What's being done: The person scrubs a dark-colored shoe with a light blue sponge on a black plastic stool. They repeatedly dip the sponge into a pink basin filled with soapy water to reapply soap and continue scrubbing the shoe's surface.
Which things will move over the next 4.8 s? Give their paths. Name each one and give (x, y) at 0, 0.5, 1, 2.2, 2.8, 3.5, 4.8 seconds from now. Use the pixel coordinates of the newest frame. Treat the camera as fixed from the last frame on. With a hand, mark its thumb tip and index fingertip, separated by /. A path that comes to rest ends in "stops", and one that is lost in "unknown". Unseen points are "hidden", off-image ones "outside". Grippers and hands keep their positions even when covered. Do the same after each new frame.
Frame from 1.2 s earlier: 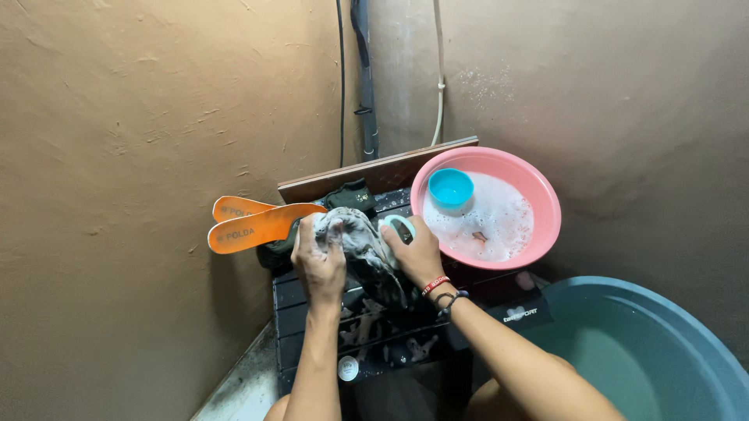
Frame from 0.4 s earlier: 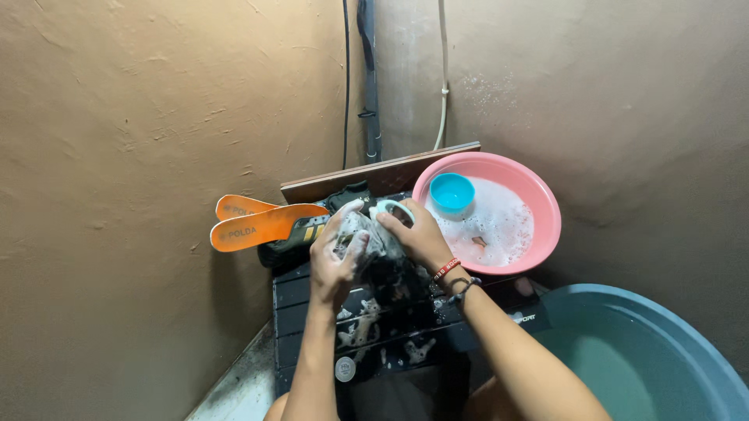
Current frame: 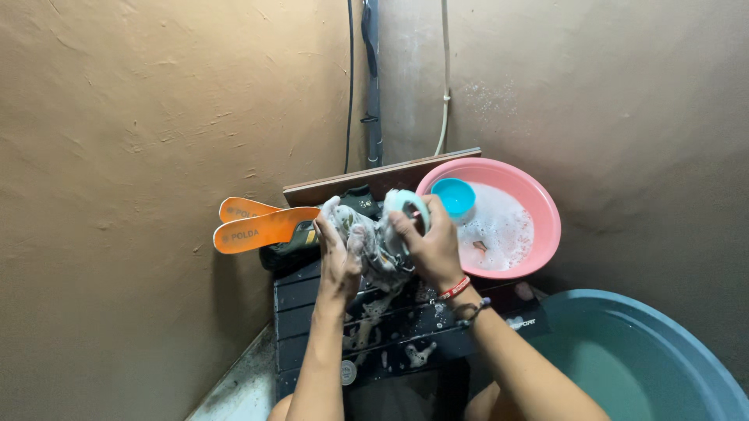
dark soapy shoe: (372, 248) (362, 245) (362, 250) (326, 249) (331, 245) (341, 247) (362, 247)
light blue scrub brush: (405, 213) (381, 224) (383, 225) (378, 257) (365, 241) (381, 251) (381, 224)
left hand: (358, 229)/(335, 200) (353, 230)/(339, 204) (353, 227)/(328, 212) (295, 220)/(260, 228) (316, 226)/(268, 226) (322, 223)/(281, 214) (357, 238)/(331, 212)
right hand: (391, 214)/(408, 210) (368, 220)/(380, 221) (373, 225)/(382, 222) (365, 258)/(386, 262) (351, 241)/(368, 241) (365, 251)/(384, 254) (367, 226)/(385, 225)

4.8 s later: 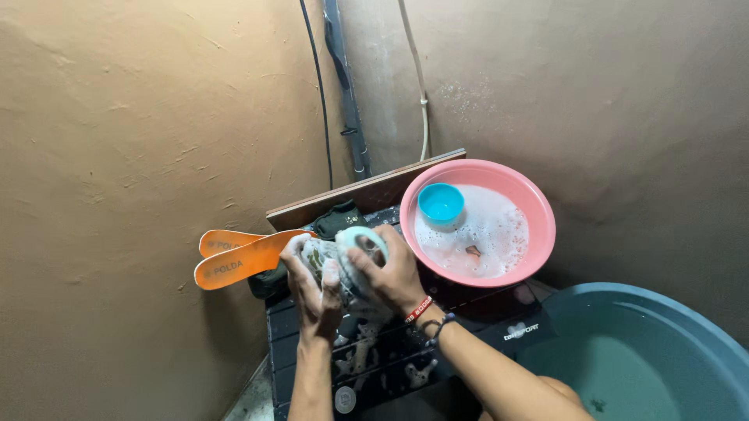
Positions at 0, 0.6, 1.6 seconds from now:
left hand: (335, 266)/(307, 239) (331, 278)/(314, 242) (323, 254)/(310, 243)

